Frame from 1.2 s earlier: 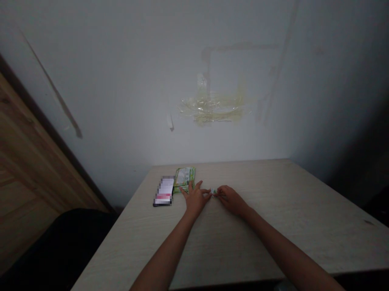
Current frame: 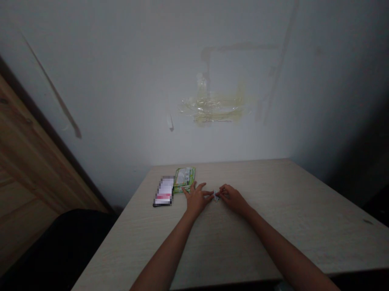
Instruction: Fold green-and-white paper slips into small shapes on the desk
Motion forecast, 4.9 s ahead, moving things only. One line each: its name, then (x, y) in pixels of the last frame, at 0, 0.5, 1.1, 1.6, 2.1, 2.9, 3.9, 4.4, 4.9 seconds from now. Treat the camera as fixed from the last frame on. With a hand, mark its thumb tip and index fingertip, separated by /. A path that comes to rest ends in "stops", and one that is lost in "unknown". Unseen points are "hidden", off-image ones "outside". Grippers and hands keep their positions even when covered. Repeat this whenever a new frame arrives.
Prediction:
right hand: (220, 194)/(221, 193) (220, 190)/(218, 190) (221, 190)/(221, 189) (219, 193)/(219, 191) (221, 197)/(219, 196) (221, 203)/(218, 201) (221, 196)/(219, 191) stops

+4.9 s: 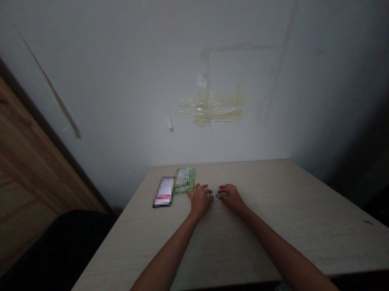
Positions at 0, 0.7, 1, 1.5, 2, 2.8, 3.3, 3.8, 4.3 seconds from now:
right hand: (220, 196)/(218, 193) (221, 191)/(221, 190) (223, 188)/(223, 189) (221, 196)/(218, 195) (221, 197)/(217, 197) (221, 196)/(218, 196) stops

